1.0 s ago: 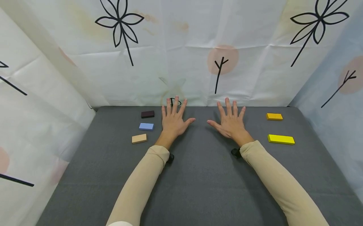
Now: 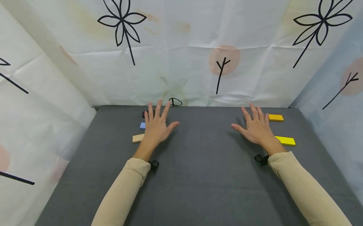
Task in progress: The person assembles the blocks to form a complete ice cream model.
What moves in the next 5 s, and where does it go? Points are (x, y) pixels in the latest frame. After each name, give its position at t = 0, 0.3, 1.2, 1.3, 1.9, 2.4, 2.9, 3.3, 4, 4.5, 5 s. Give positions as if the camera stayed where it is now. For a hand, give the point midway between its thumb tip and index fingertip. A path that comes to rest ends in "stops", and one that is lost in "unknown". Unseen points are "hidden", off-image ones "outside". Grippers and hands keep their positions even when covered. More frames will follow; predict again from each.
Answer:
long yellow block: (283, 141) (283, 141) (283, 141) (283, 141) (282, 141) (280, 141) (273, 140) (266, 140) (253, 139) (247, 139) (239, 139)
beige wooden block: (138, 138) (138, 138) (138, 138) (138, 138) (142, 138) (144, 138) (147, 138) (151, 137) (160, 135) (166, 134) (174, 132)
left hand: (173, 112) (164, 115) (140, 123) (138, 125) (138, 137) (140, 137) (143, 137) (147, 135) (156, 133) (163, 133) (170, 132)
right hand: (238, 116) (250, 119) (281, 133) (282, 134) (281, 136) (278, 137) (271, 136) (263, 135) (252, 135) (245, 136) (237, 136)

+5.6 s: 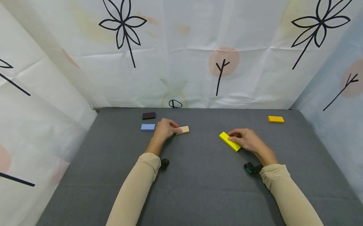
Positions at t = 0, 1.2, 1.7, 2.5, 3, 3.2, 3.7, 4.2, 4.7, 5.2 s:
long yellow block: (230, 141) (214, 143) (206, 143) stops
beige wooden block: (183, 131) (200, 125) (206, 125) (206, 124) (206, 126) (206, 127) stops
left hand: (179, 130) (197, 123) (203, 123) (202, 121) (200, 123) (201, 124) (201, 127) (200, 126) (195, 122) (182, 113)
right hand: (229, 137) (214, 136) (207, 137) (210, 123) (210, 126) (210, 127) (211, 129) (211, 128) (209, 133) (207, 136)

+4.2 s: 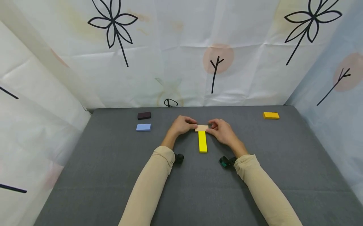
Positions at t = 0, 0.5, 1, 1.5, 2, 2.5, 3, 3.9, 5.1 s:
light blue block: (143, 127) (143, 127) (143, 127) (143, 127) (143, 127) (143, 127) (146, 126) (161, 126) (181, 122)
left hand: (196, 124) (191, 121) (177, 112) (159, 112) (142, 113) (135, 121) (139, 124) (156, 123) (177, 119)
right hand: (207, 127) (205, 131) (203, 134) (202, 136) stops

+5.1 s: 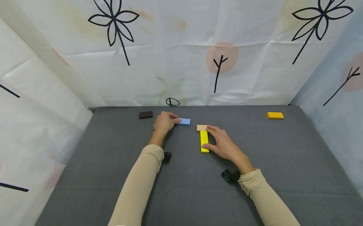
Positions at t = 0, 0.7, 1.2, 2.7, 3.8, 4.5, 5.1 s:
light blue block: (183, 122) (193, 120) (201, 121) stops
left hand: (179, 119) (188, 118) (196, 119) (200, 119) (166, 111) (143, 111) (142, 113)

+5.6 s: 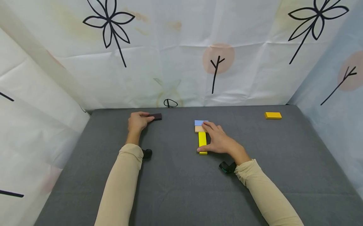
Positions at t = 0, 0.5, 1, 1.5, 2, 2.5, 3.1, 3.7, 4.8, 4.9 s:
dark brown block: (155, 117) (168, 117) (179, 117) (189, 116) (198, 117) (203, 118) stops
left hand: (149, 115) (163, 115) (175, 115) (185, 114) (193, 114) (197, 116) (198, 115) (199, 114) (206, 129) (206, 130)

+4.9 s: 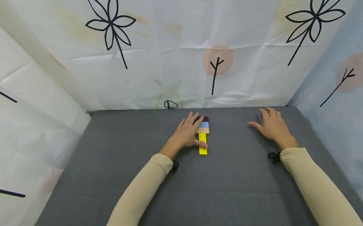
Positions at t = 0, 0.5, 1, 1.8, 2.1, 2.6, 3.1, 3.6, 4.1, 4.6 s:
short orange-yellow block: (273, 116) (273, 116) (272, 117) (260, 117) (252, 116) (243, 115) (230, 116) (219, 114) (210, 114) (203, 114)
right hand: (255, 116) (274, 116) (278, 118) (266, 118) (258, 118) (248, 117) (235, 115) (223, 114) (214, 114) (209, 114)

